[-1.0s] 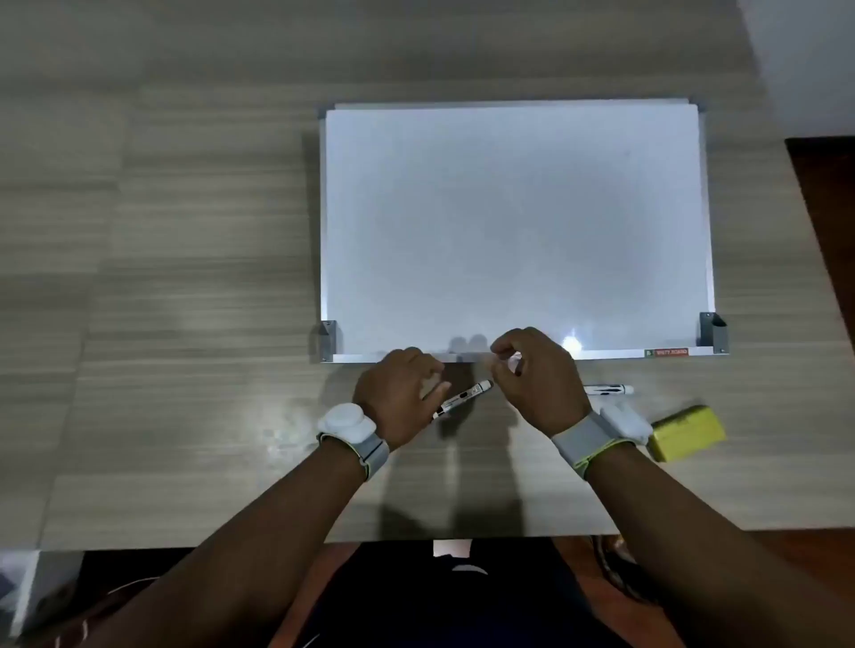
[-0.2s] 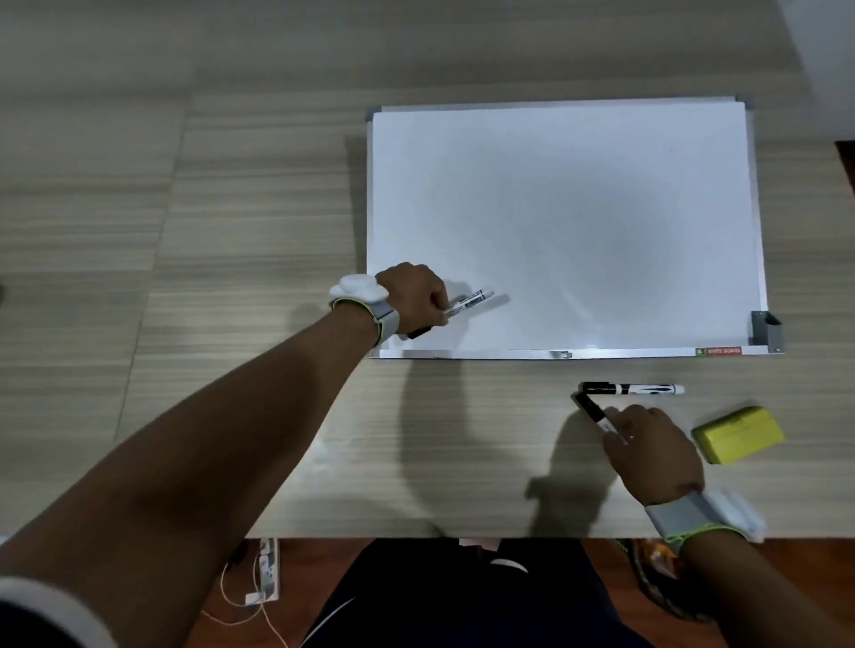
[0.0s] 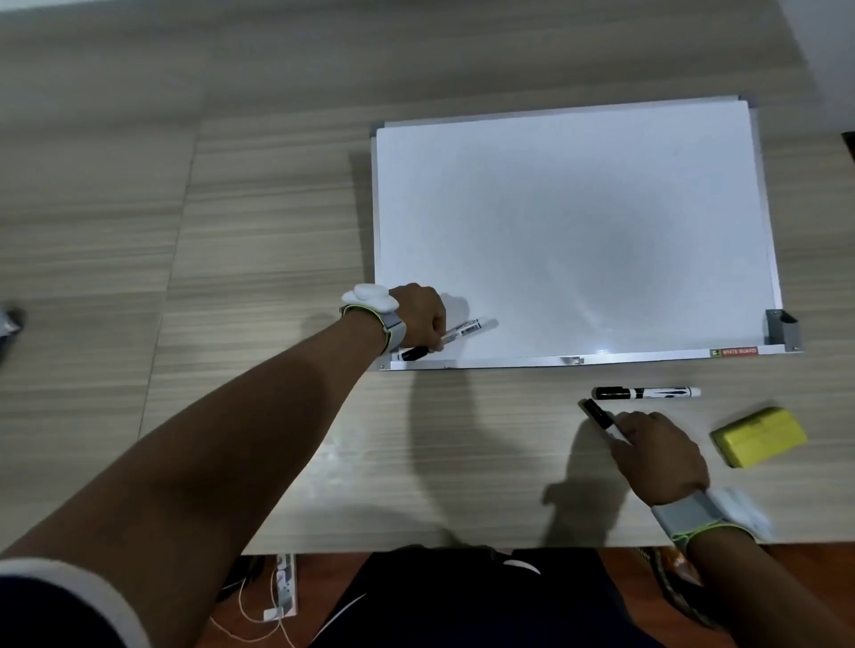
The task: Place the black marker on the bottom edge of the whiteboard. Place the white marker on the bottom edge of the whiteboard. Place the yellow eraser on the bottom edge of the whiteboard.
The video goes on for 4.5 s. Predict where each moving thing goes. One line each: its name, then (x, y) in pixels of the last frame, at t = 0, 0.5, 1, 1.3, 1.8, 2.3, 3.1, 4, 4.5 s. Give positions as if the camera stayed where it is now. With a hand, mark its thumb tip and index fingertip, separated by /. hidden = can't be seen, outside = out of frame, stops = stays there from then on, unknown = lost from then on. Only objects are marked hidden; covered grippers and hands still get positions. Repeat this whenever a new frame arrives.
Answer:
white marker with black cap: (442, 339) (432, 357) stops
white marker with black cap: (611, 426) (547, 337) (518, 357) stops
white marker with black cap: (647, 393) (647, 393) (647, 393) (647, 393) (723, 364) (645, 340) (660, 355) stops
yellow eraser: (760, 437) (760, 437) (760, 437) (760, 437) (760, 437) (760, 437) (785, 366) (763, 334) (753, 344)
left hand: (441, 349)/(435, 340) (421, 340)/(433, 341) (471, 345)/(480, 348) (614, 374)/(616, 374) (691, 371)/(689, 363) (631, 350)/(626, 339) (657, 336)/(662, 336) (658, 348)/(663, 347) (654, 363)/(661, 367)
right hand: (619, 439)/(618, 435) (554, 339)/(553, 331) (584, 331)/(568, 328) (703, 370)/(693, 368) (763, 406)/(754, 396) (790, 414)/(781, 405) (776, 397)/(773, 351) (783, 321)/(759, 302) (747, 337)/(716, 310)

